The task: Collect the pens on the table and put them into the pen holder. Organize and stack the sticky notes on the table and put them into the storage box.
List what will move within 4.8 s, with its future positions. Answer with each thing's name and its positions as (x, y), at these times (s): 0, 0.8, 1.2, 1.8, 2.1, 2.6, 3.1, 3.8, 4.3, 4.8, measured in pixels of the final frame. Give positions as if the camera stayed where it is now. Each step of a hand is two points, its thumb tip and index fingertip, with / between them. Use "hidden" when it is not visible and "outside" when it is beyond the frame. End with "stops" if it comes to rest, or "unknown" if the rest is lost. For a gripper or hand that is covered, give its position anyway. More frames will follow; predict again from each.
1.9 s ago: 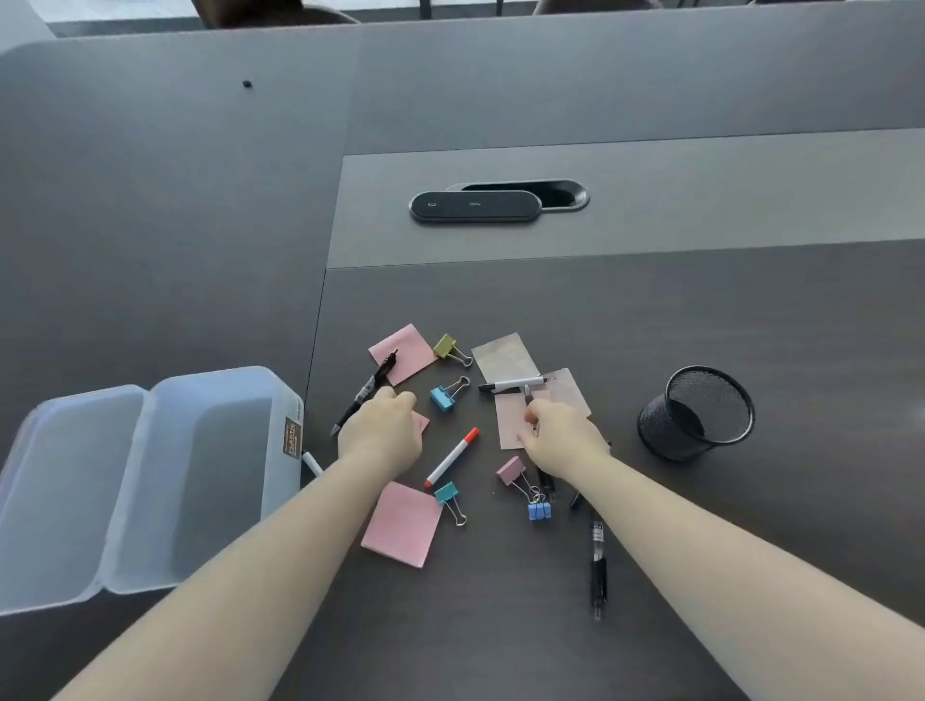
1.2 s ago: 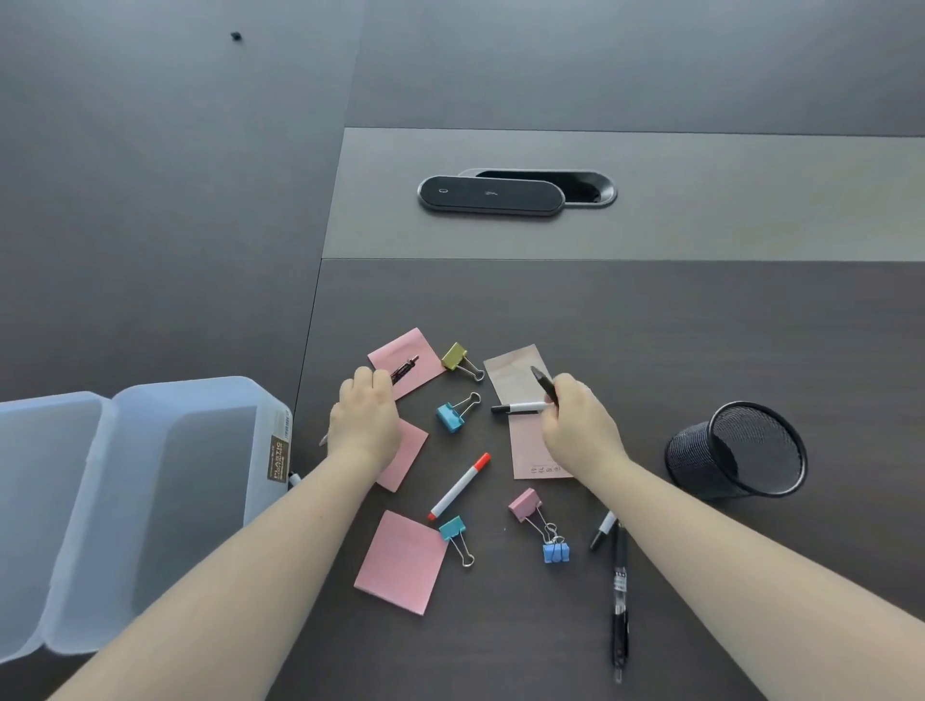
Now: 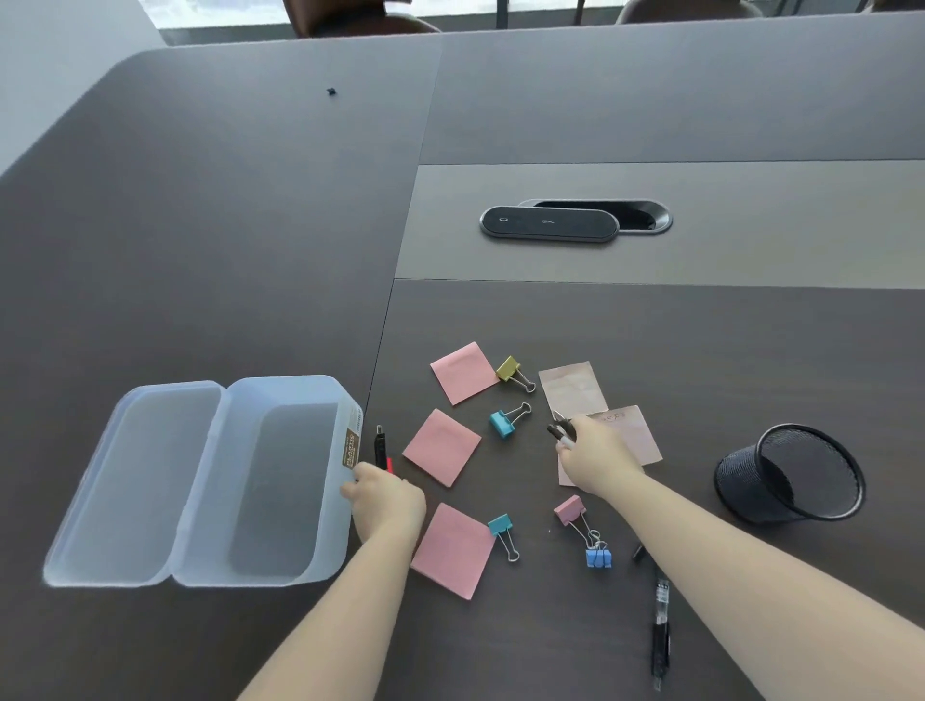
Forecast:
black retractable pen: (380, 465) (420, 442) (461, 441) (486, 450) (490, 440) (615, 369) (830, 406) (783, 437) stops
white marker with red cap: (389, 477) (423, 464) (456, 460) (479, 466) (479, 462) (601, 386) (804, 429) (809, 464) (812, 488) (812, 488)
black pen with silver tip: (581, 442) (643, 471) (700, 524) (702, 525) (670, 512) (780, 400) (893, 432) hidden hidden hidden
white marker with black cap: (574, 447) (639, 472) (690, 521) (696, 518) (664, 505) hidden hidden hidden hidden hidden
white marker with black cap: (653, 536) (653, 536) (653, 536) (654, 524) (651, 509) (764, 390) (878, 421) hidden hidden hidden
black pen with clear barrel: (661, 624) (661, 624) (661, 624) (693, 564) (665, 549) (785, 404) (897, 434) hidden hidden hidden
left hand: (400, 488)/(369, 479) (422, 459)/(418, 457) (461, 458)/(463, 441) (490, 459)/(501, 467) (501, 440)/(495, 467) (658, 345)/(643, 377) (883, 385)/(866, 421) (806, 374)/(764, 353) (451, 372)/(441, 374) (477, 383)/(441, 356)
right hand: (565, 440)/(567, 439) (631, 459)/(637, 463) (658, 518)/(691, 547) (688, 515)/(686, 524) (646, 514)/(659, 520) (751, 359)/(762, 390) (867, 394)/(877, 418) (866, 404)/(866, 362) (619, 393)/(627, 384) (563, 386)/(598, 376)

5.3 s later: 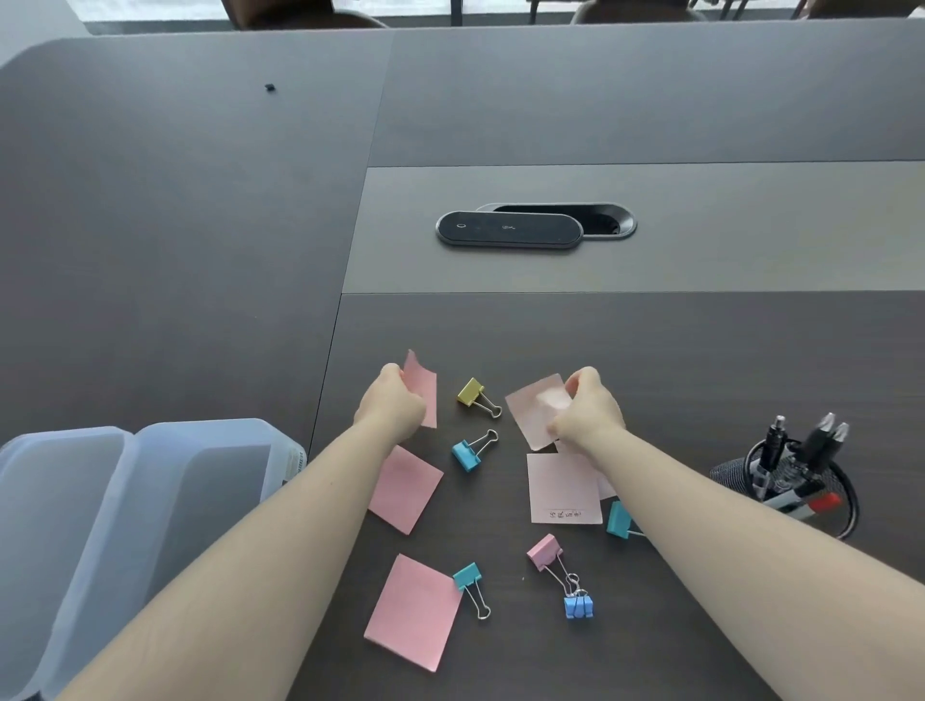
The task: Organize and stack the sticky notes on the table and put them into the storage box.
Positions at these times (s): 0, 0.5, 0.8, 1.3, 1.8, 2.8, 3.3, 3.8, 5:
pink sticky note pad: (415, 392) (389, 475) (401, 482) (406, 492) (384, 464) (410, 605) (418, 615) (385, 520) (430, 483)
pink sticky note pad: (402, 489) (402, 489) (403, 496) (406, 503) (385, 470) (410, 612) (418, 623) (390, 523) hidden
pink sticky note pad: (413, 611) (413, 611) (413, 611) (413, 611) (413, 611) (413, 611) (428, 631) (405, 512) hidden
pale beige sticky note pad: (542, 411) (556, 460) (555, 481) (555, 489) (580, 443) (572, 467) (562, 478) (511, 487) hidden
pale pink sticky note pad: (564, 489) (564, 489) (564, 495) (553, 497) (586, 455) (574, 473) (564, 483) (514, 488) hidden
pale pink sticky note pad: (597, 470) (597, 470) (597, 470) (595, 459) (597, 467) (578, 469) (568, 477) (523, 480) hidden
left hand: (403, 397)/(402, 387) (395, 472)/(384, 471) (406, 490)/(374, 467) (414, 498)/(357, 474) (384, 460)/(371, 445) (412, 606)/(400, 587) (434, 627)/(374, 591) (370, 526)/(373, 503) (404, 469)/(421, 469)
right hand: (561, 422)/(569, 393) (585, 475)/(584, 484) (563, 483)/(575, 486) (549, 496)/(593, 480) (592, 445)/(590, 438) (595, 478)/(587, 459) (580, 488)/(574, 465) (526, 509)/(515, 464) (447, 503)/(448, 450)

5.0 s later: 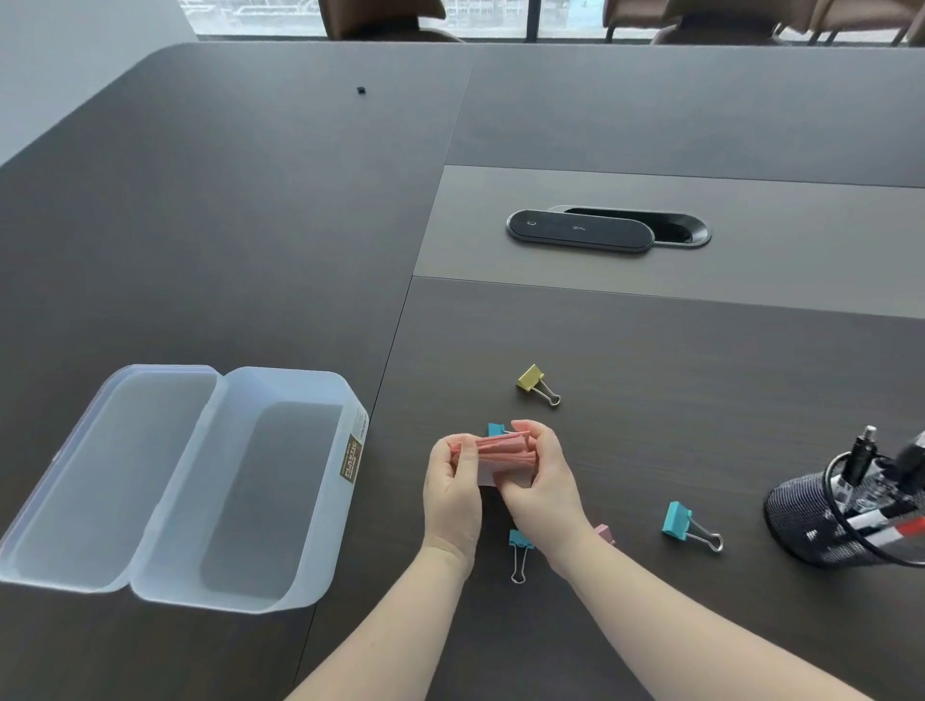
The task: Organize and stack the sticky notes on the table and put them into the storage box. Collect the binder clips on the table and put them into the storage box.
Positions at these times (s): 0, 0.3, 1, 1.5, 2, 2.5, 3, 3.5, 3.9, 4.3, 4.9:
pink sticky note pad: (491, 452) (498, 456) (490, 458) (491, 456) (467, 409) (299, 412) (299, 426) (316, 416) (313, 429) (305, 430) (292, 433)
sky blue binder clip: (497, 431) (497, 431) (497, 431) (497, 431) (497, 431) (497, 431) (497, 431) (497, 431) (497, 431) (497, 431) (519, 434)
teal binder clip: (685, 525) (685, 525) (685, 525) (685, 525) (685, 525) (685, 525) (685, 525) (685, 525) (685, 525) (685, 525) (664, 510)
left hand: (467, 437)/(483, 439) (454, 443)/(480, 447) (479, 449)/(484, 447) (474, 469)/(478, 439) (429, 418)/(443, 409) (244, 421)/(271, 411) (253, 425)/(264, 423) (323, 417)/(308, 430) (315, 407)/(302, 424) (367, 346)/(357, 353) (516, 437)/(525, 423)
right hand: (504, 477)/(510, 426) (519, 469)/(510, 436) (510, 432)/(504, 455) (516, 421)/(509, 426) (549, 367)/(534, 379) (527, 379)/(518, 403) (517, 401)/(511, 423) (524, 405)/(516, 425) (560, 410)/(555, 429) (619, 443)/(618, 442) (684, 520)/(664, 497)

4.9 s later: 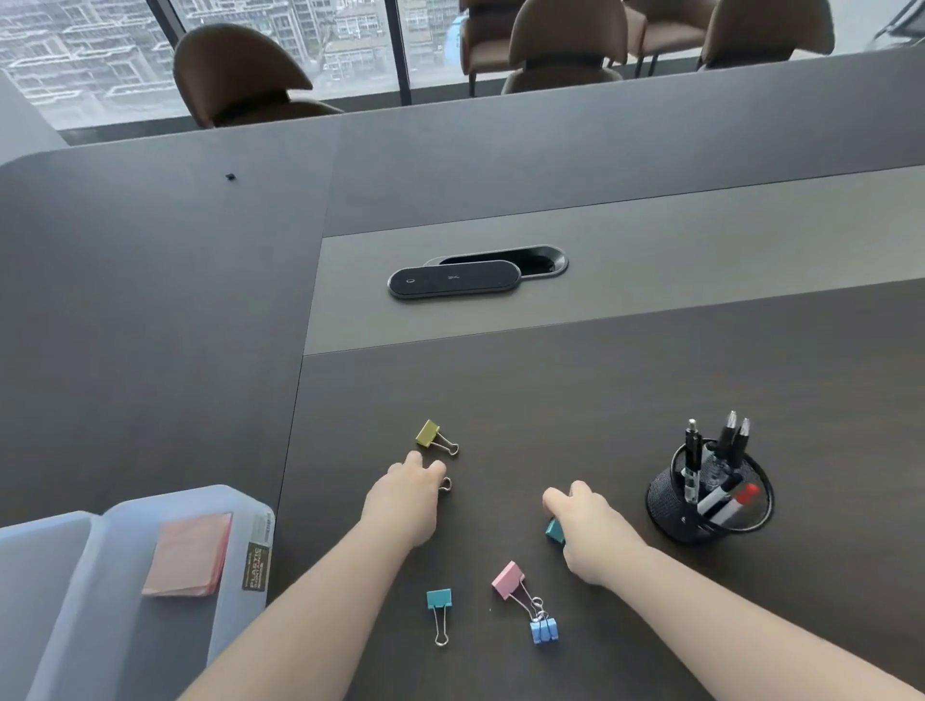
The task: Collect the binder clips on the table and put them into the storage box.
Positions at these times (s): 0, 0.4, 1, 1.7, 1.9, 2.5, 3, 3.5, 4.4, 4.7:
yellow binder clip: (432, 435) (432, 435) (432, 435) (435, 434) (441, 432) (450, 437) (385, 428) (115, 553) (146, 632) (155, 656)
sky blue binder clip: (431, 487) (412, 518) hidden hidden hidden hidden hidden hidden hidden hidden
pink binder clip: (512, 584) (512, 584) (503, 569) hidden hidden hidden hidden hidden (197, 625) (204, 638)
periwinkle blue binder clip: (543, 627) (543, 627) (543, 627) (543, 627) (538, 618) (526, 559) hidden hidden (214, 639) (219, 628)
left hand: (420, 497)/(429, 479) (396, 521)/(402, 527) (446, 584)/(429, 565) (437, 441)/(421, 444) (455, 432)/(427, 429) (445, 435)/(430, 433) (389, 431)/(379, 450) (107, 576)/(86, 586) (139, 653)/(128, 629) (85, 663)/(110, 639)
right hand: (580, 536)/(560, 518) (534, 532)/(530, 531) (494, 570)/(504, 557) (535, 578)/(547, 575) (528, 638)/(541, 590) (519, 556)/(526, 550) (469, 472)/(481, 476) (159, 580)/(182, 564) (140, 651)/(171, 623) (172, 603)/(145, 605)

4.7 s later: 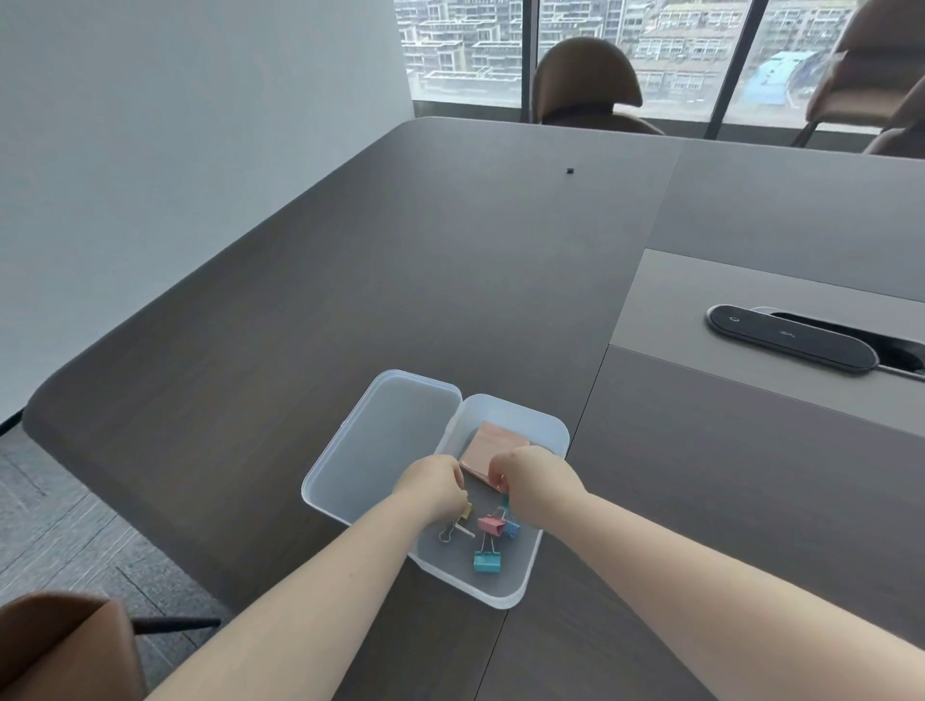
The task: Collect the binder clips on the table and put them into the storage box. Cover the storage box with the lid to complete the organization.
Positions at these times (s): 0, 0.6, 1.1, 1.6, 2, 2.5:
translucent storage box lid: (382, 448) (382, 448) (395, 454) (387, 431) (491, 478) (499, 497)
left hand: (452, 490)/(458, 484) (390, 412)/(387, 405) (366, 407)/(344, 413) (377, 348)/(362, 380) (546, 440)/(527, 445) (600, 444)/(566, 441)
right hand: (522, 487)/(492, 476) (543, 458)/(526, 453) (575, 453)/(575, 460) (596, 449)/(590, 459) (657, 491)/(651, 500) (748, 530)/(735, 531)

